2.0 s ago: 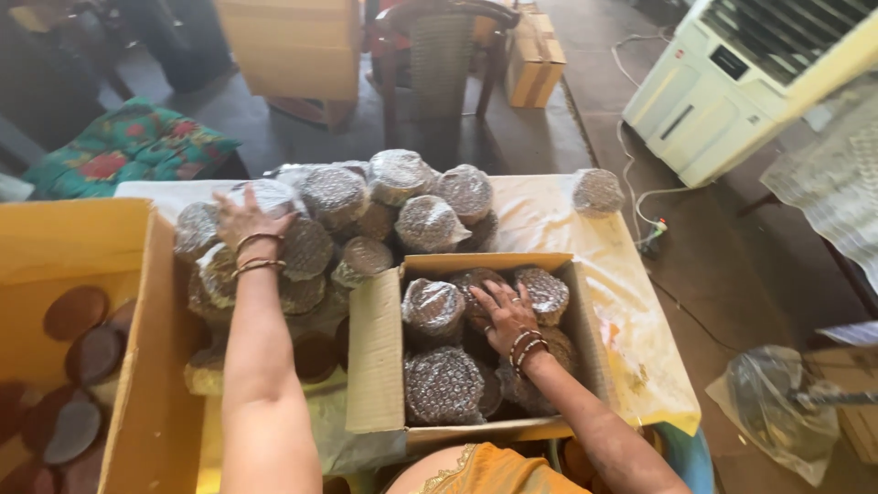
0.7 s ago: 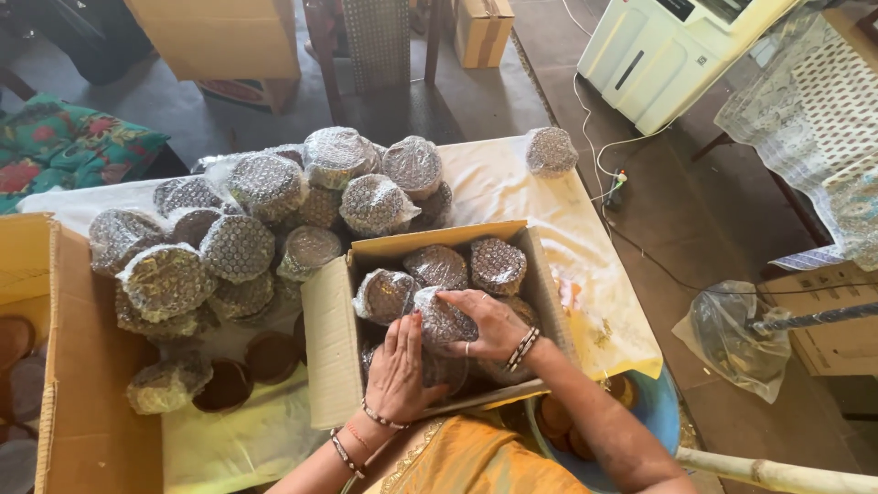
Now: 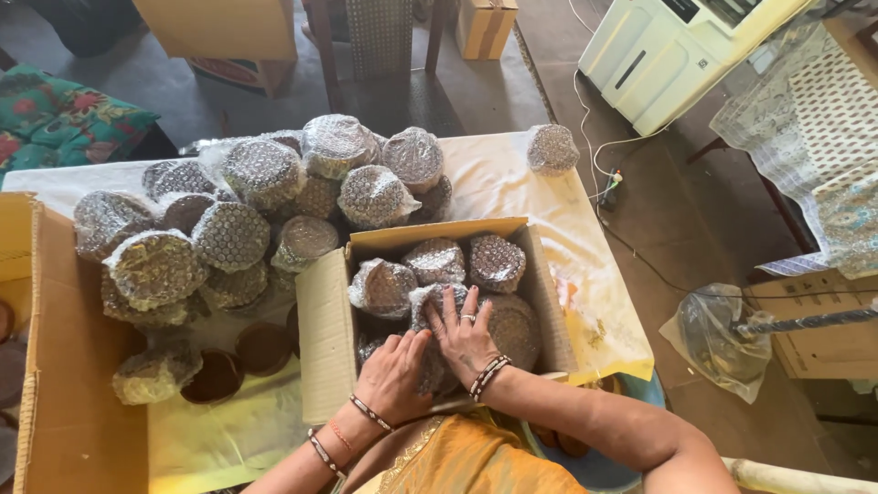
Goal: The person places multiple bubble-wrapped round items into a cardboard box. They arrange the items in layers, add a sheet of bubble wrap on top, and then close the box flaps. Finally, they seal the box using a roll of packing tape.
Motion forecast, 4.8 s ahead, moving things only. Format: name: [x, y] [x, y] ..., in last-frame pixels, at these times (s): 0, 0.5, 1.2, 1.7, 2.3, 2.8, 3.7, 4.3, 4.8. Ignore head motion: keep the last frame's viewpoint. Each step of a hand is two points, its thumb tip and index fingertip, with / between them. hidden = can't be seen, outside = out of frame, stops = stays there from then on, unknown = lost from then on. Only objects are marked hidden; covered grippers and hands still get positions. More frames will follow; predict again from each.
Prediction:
bubble-wrapped round bundle: [439, 310] [447, 316] [446, 316] [436, 320] [446, 333] [438, 322] [438, 320] [438, 320] [447, 320]
bubble-wrapped round bundle: [155, 268] [155, 268] [155, 268] [155, 268] [155, 268] [155, 268] [169, 267] [372, 318] [422, 331]
left hand: [428, 398]/[423, 331] [436, 294]/[427, 293] [456, 281]/[439, 249] [453, 283]/[447, 250] [434, 304]/[422, 264] [407, 303]/[412, 281] [206, 292]/[136, 231] [395, 357]/[354, 276] [430, 371]/[402, 291]
right hand: [448, 333]/[432, 302] [475, 338]/[441, 308] [465, 355]/[440, 316] [458, 342]/[441, 316] [435, 335]/[435, 285] [432, 331]/[428, 293] [436, 324]/[432, 292] [434, 324]/[431, 294] [441, 316]/[438, 288]

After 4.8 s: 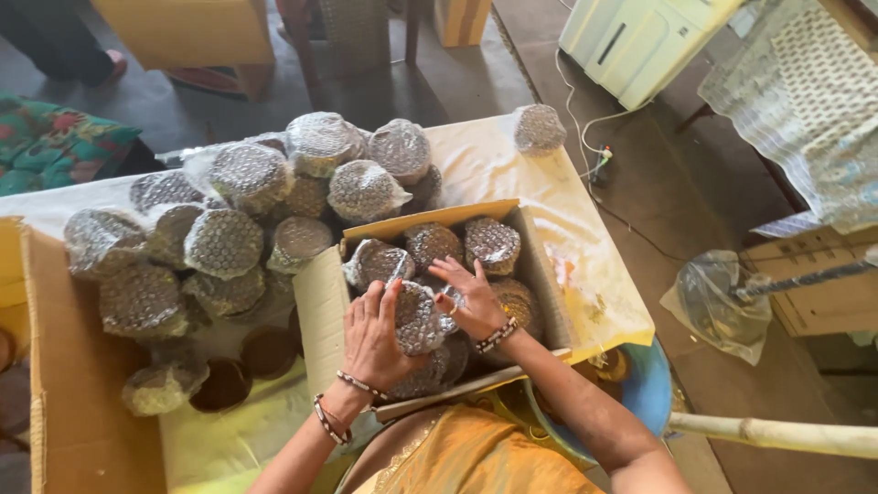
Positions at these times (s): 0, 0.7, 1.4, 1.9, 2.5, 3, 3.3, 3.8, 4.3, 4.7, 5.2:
bubble-wrapped round bundle: [417, 317] [513, 308] [510, 321] [514, 330] stops
left hand: [429, 355]/[394, 279] [467, 342]/[461, 287] [469, 330]/[474, 290] [466, 333]/[464, 288] [463, 332]/[463, 287] [448, 304]/[451, 276] [408, 285]/[397, 245] [412, 279]/[395, 244] [392, 259]/[375, 236] [400, 264]/[389, 246] [400, 288]/[399, 251]
right hand: [436, 302]/[432, 274] [498, 338]/[501, 285] [518, 332]/[513, 298] [496, 265]/[481, 230] [474, 263]/[472, 221] [504, 255]/[474, 235] [433, 272]/[446, 232] [429, 258]/[449, 224] [446, 253]/[451, 215] [431, 256]/[437, 233] [447, 248]/[443, 221]

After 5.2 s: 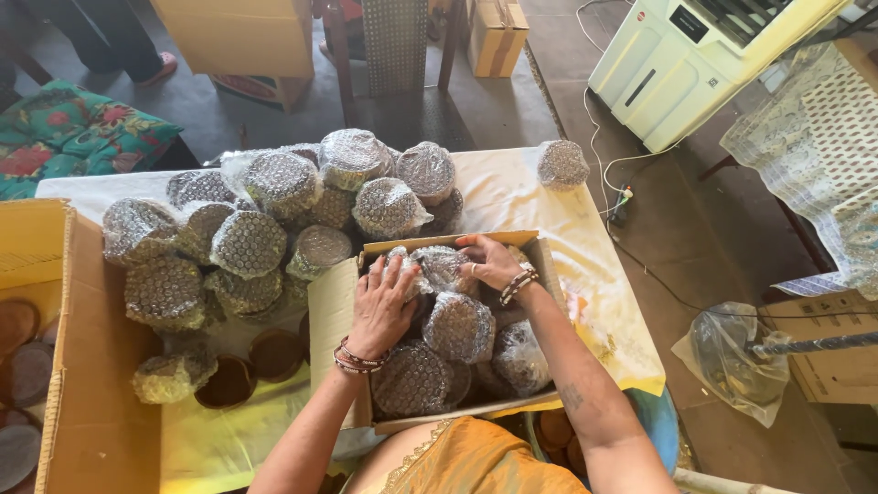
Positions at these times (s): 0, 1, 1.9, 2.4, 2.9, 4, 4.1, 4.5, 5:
left hand: [413, 303]/[416, 266] [424, 307]/[419, 266] [417, 297]/[425, 264] [407, 302]/[424, 264] [424, 298]/[425, 265] [425, 314]/[420, 265] [426, 316]/[416, 266] [388, 311]/[384, 276] [233, 351]/[216, 336]
right hand: [462, 268]/[461, 241] [448, 264]/[460, 259] [457, 362]/[448, 321] [461, 306]/[454, 298] [447, 327]/[458, 285] [448, 277]/[447, 257] [436, 291]/[436, 265] stops

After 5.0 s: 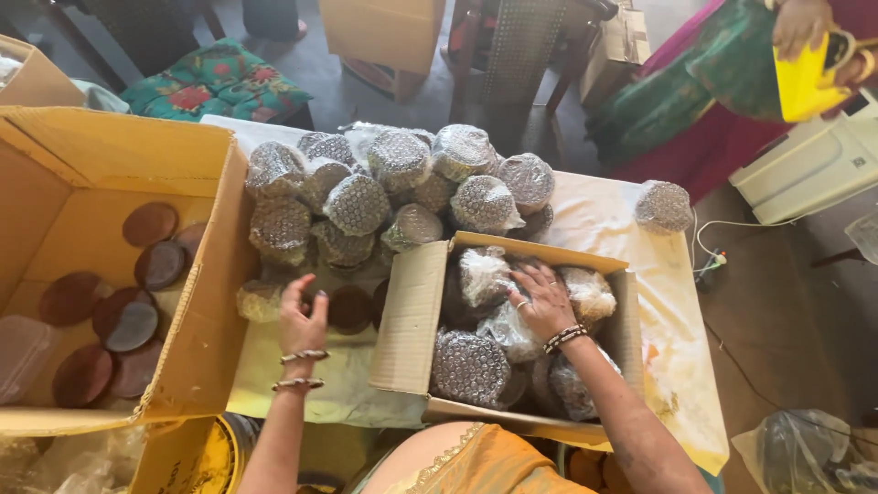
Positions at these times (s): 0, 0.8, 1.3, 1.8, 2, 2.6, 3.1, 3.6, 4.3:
bubble-wrapped round bundle: [263, 299] [274, 293] [289, 283] [487, 315] [495, 315] [480, 315] [485, 317] [472, 314] [473, 315]
left hand: [321, 293]/[311, 276] [308, 310]/[279, 280] [287, 303]/[283, 271] [469, 309]/[474, 284] [474, 302]/[479, 283] [490, 275]/[502, 258] [468, 286]/[504, 252] [447, 280]/[469, 263] [480, 294]/[485, 262]
right hand: [512, 294]/[514, 273] [516, 293]/[520, 281] [522, 291]/[527, 280] [521, 296]/[525, 282] [520, 293]/[525, 278] [473, 347]/[477, 294] [482, 345]/[487, 298] [466, 342]/[471, 293] [458, 339]/[476, 283]

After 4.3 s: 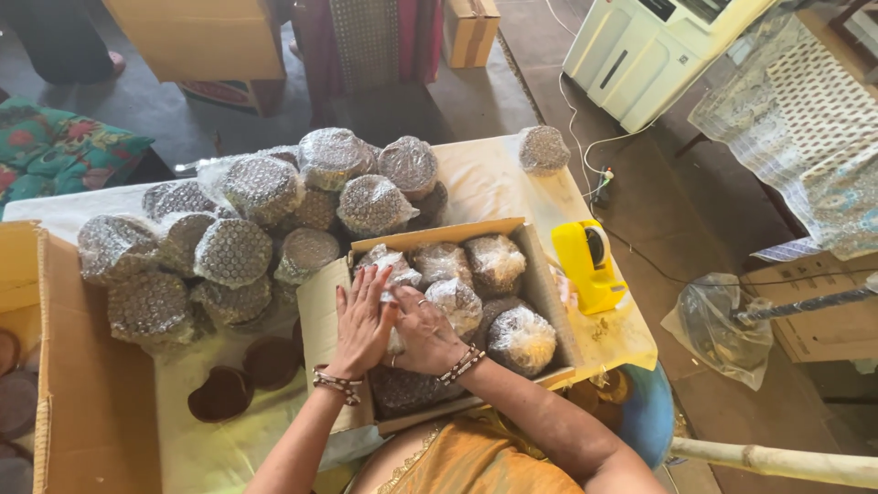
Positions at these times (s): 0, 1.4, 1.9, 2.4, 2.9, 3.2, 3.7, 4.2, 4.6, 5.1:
small cardboard box: [439, 322] [439, 322] [427, 324] [439, 323] [436, 330] [436, 332] [430, 331] [433, 343] stops
bubble-wrapped round bundle: [454, 306] [458, 325] [447, 332] stops
left hand: [391, 304]/[386, 269] [495, 284]/[491, 254] [495, 283]/[490, 256] [475, 286]/[472, 255] [503, 284]/[508, 259] [405, 210]/[401, 220] [423, 246]/[409, 253] [419, 251]/[405, 260] [411, 251]/[401, 263] [407, 255]/[398, 266]
right hand: [385, 357]/[384, 294] [570, 295]/[566, 287] [592, 340]/[580, 341] [495, 391]/[513, 318] [512, 378]/[515, 320] [519, 364]/[525, 318] [529, 364]/[526, 314] [459, 234]/[476, 241] [452, 242]/[458, 247] [458, 235]/[487, 235]

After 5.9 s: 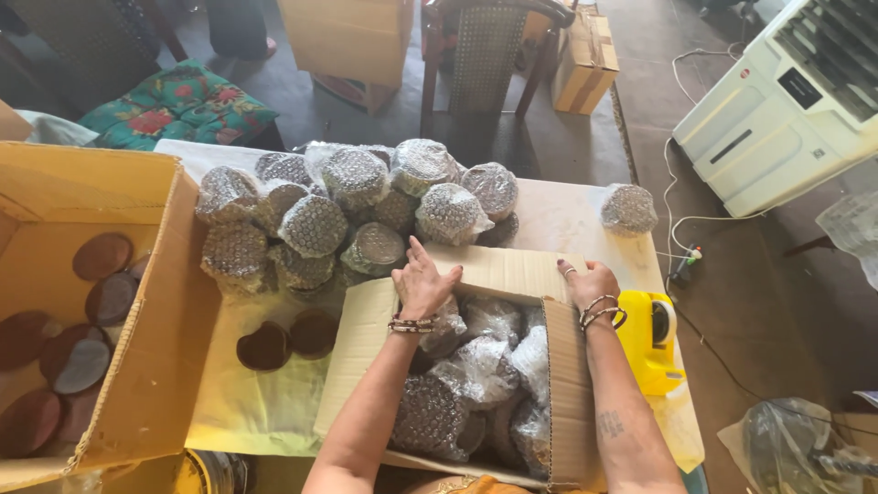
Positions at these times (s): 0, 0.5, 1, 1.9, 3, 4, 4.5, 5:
small cardboard box: [473, 370] [475, 361] [482, 365] [490, 357] [479, 365] [479, 348] stops
bubble-wrapped round bundle: [375, 250] [375, 250] [375, 250] [375, 250] [376, 248] [423, 301] [491, 301] [491, 299]
left hand: [459, 270]/[406, 235] [463, 268]/[421, 235] [391, 247]/[405, 270] [489, 242]/[479, 232] [364, 252]/[353, 226] [384, 279]/[422, 271] [481, 237]/[467, 201] [486, 258]/[482, 262]
right hand: [560, 262]/[581, 268] [579, 251]/[596, 264] [637, 282]/[606, 284] [529, 384]/[562, 319] [540, 388]/[562, 343] [489, 380]/[525, 319] [487, 330]/[518, 279] [505, 334]/[512, 293]

